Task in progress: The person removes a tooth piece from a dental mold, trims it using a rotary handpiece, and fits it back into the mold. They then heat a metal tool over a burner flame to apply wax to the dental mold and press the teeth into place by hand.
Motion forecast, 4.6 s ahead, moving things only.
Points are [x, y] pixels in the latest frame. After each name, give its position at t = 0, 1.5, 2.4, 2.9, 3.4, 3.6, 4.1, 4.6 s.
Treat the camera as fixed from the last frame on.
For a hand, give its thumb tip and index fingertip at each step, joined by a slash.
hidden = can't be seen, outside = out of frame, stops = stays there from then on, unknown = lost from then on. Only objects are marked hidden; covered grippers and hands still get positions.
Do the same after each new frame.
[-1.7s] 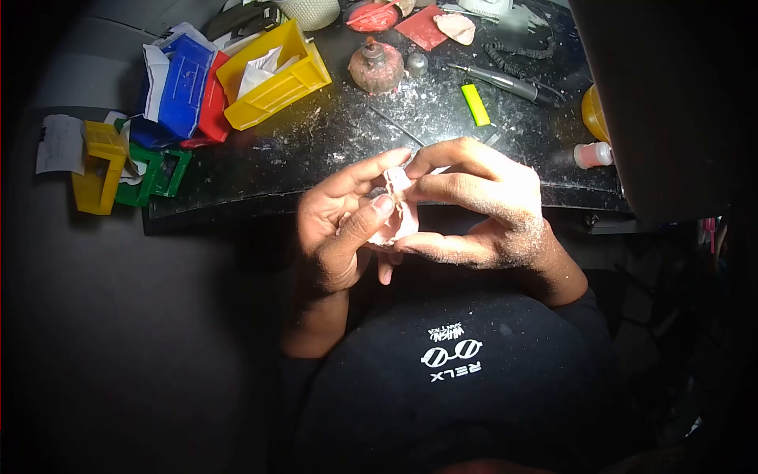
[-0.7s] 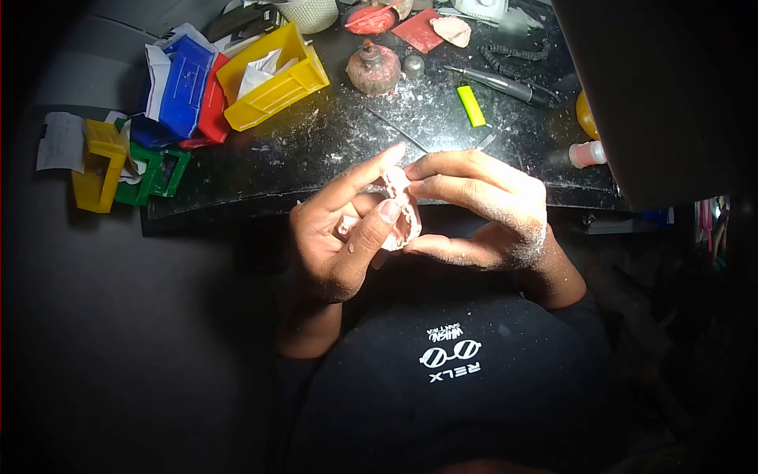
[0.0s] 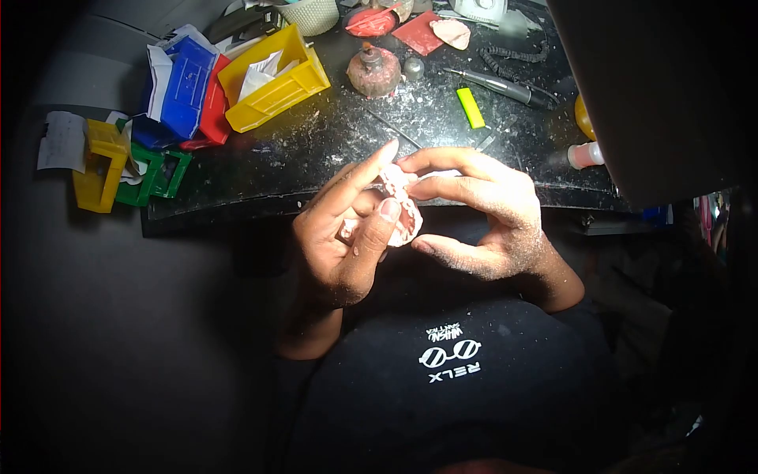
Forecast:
pink dental mold with teeth: [397, 213] [405, 195] [406, 205] [423, 193] [469, 232] [449, 238] [409, 242] [402, 244]
left hand: [382, 204]/[384, 146] [422, 218]/[385, 142] [424, 223]/[384, 160] [432, 210]/[394, 143] [468, 241]/[442, 176] [446, 246]/[421, 188] [421, 262]/[386, 197] [419, 269]/[375, 193]
right hand: [418, 235]/[418, 185] [415, 180]/[420, 160] [421, 193]/[424, 172] [449, 194]/[454, 182] [499, 239]/[504, 227] [480, 251]/[490, 243] [433, 239]/[439, 232] [420, 251]/[430, 243]

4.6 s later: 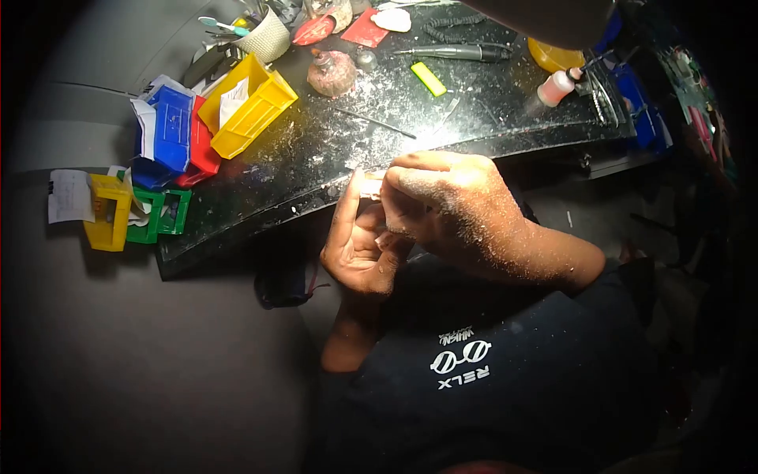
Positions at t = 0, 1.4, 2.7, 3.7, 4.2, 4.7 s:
pink dental mold with teeth: [379, 207] [400, 214] [351, 179] [355, 180] stops
left hand: [402, 228]/[346, 169] [393, 249]/[355, 164] [373, 192]/[314, 152] [380, 194]/[327, 149] stops
right hand: [398, 208]/[404, 197] [418, 247]/[418, 199] [357, 169]/[349, 144] [355, 168]/[350, 151] stops

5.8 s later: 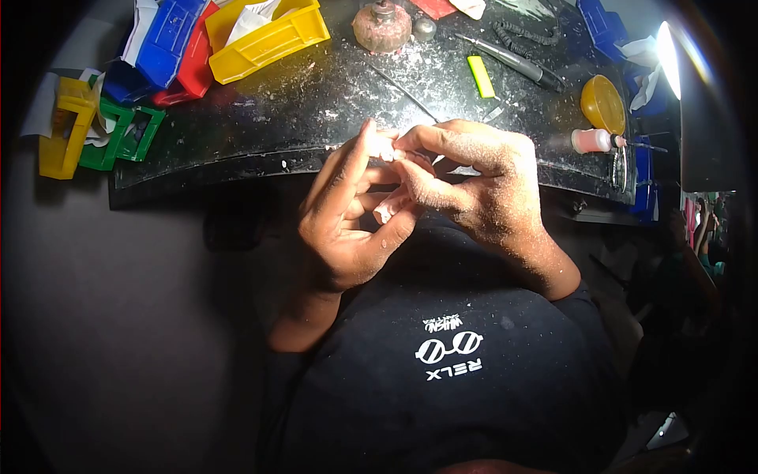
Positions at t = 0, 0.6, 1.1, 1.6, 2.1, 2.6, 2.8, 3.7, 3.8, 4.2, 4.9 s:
pink dental mold with teeth: [392, 178] [389, 175] [397, 184] [397, 176] [393, 168] [393, 163] [392, 162] [393, 155] [399, 156] [464, 183] [459, 206]
left hand: [412, 199]/[369, 117] [409, 197]/[368, 115] [418, 218]/[360, 133] [414, 200]/[379, 127] [404, 181]/[371, 116] [408, 172]/[372, 110] [412, 178]/[376, 109] [410, 165]/[372, 96] [418, 172]/[380, 101] [470, 203]/[452, 123] [464, 220]/[440, 148]
right hand: [404, 165]/[404, 140] [400, 165]/[404, 136] [411, 176]/[415, 151] [406, 165]/[409, 143] [399, 151]/[399, 135] [399, 142]/[401, 127] [398, 139]/[400, 125] [401, 136]/[402, 119] [408, 137]/[408, 120] [483, 193]/[498, 177] [489, 208]/[496, 190]

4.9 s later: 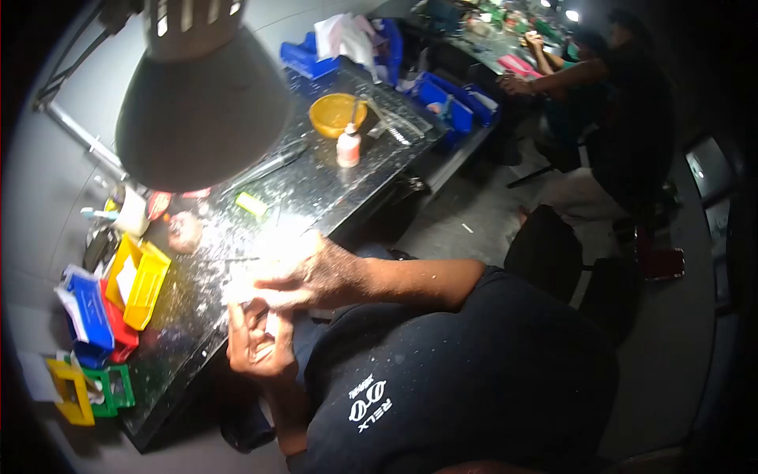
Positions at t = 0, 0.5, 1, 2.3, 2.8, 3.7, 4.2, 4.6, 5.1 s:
pink dental mold with teeth: [261, 308] [249, 305] [246, 300] [240, 299] [245, 304] [235, 301] [230, 297] [221, 304] [199, 315]
left hand: [283, 310]/[232, 287] [266, 305]/[218, 283] [262, 303]/[217, 281] [261, 299]/[214, 277] [267, 304]/[218, 283] [252, 303]/[210, 281] [245, 300]/[204, 280] [234, 307]/[192, 288] [210, 319]/[168, 300]
right hand: [267, 296]/[260, 283] [248, 294]/[241, 284] [245, 289]/[238, 280] [238, 282]/[232, 272] [247, 288]/[241, 281] [234, 291]/[230, 282] [228, 288]/[226, 279] [221, 248]/[220, 240] [226, 265]/[228, 255]

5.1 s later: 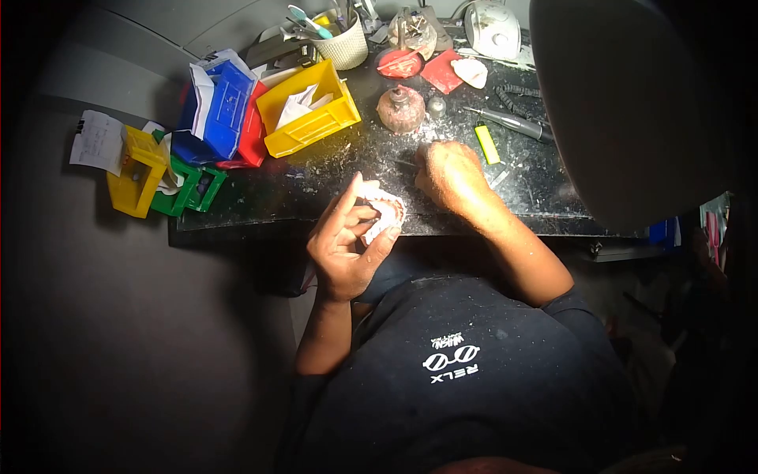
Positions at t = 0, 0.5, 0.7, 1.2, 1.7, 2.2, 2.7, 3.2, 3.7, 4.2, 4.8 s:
pink dental mold with teeth: [384, 213] [373, 203] [372, 203] [369, 202] stops
thin metal wax tool: [424, 169] [440, 123] [451, 120] [455, 62] [450, 67] [455, 77] [453, 76] [452, 65] [452, 69] [454, 77] [452, 64]
left hand: [393, 225]/[358, 172] [381, 214]/[346, 163] unknown
right hand: [424, 173]/[430, 165] [447, 131]/[439, 126] [451, 109]/[438, 85] [450, 62]/[452, 52] [446, 66]/[445, 59] [453, 72]/[449, 66] [450, 72]/[449, 63] [448, 63]/[448, 58] [452, 65]/[448, 58] [452, 72]/[449, 63] [449, 59]/[450, 54]

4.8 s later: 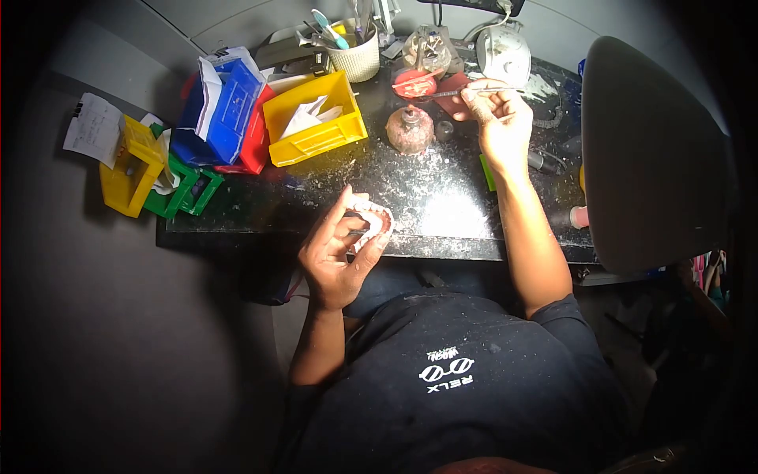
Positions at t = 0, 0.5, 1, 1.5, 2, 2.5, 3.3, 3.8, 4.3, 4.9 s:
pink dental mold with teeth: [373, 223] [370, 225] [370, 223] [369, 225] [368, 226] [367, 225] [368, 224] [366, 231] [363, 233] [358, 226]
thin metal wax tool: [467, 91] [465, 96] [465, 102] [467, 102] [466, 101] [464, 101] [438, 164] [432, 171] [448, 138] [459, 113]
left hand: [379, 235]/[348, 185] [377, 236]/[345, 186] [376, 234]/[343, 185] [377, 236]/[344, 185] [375, 237]/[342, 187] [375, 236]/[340, 185] [371, 237]/[338, 183] [369, 247]/[335, 185] [366, 250]/[332, 188] [361, 245]/[328, 186]
right hand: [466, 88]/[467, 82] [470, 92]/[462, 87] [465, 98]/[463, 88] [466, 97]/[465, 88] [466, 97]/[463, 87] [465, 97]/[463, 87] [444, 155]/[441, 148] [428, 168]/[432, 162] unknown

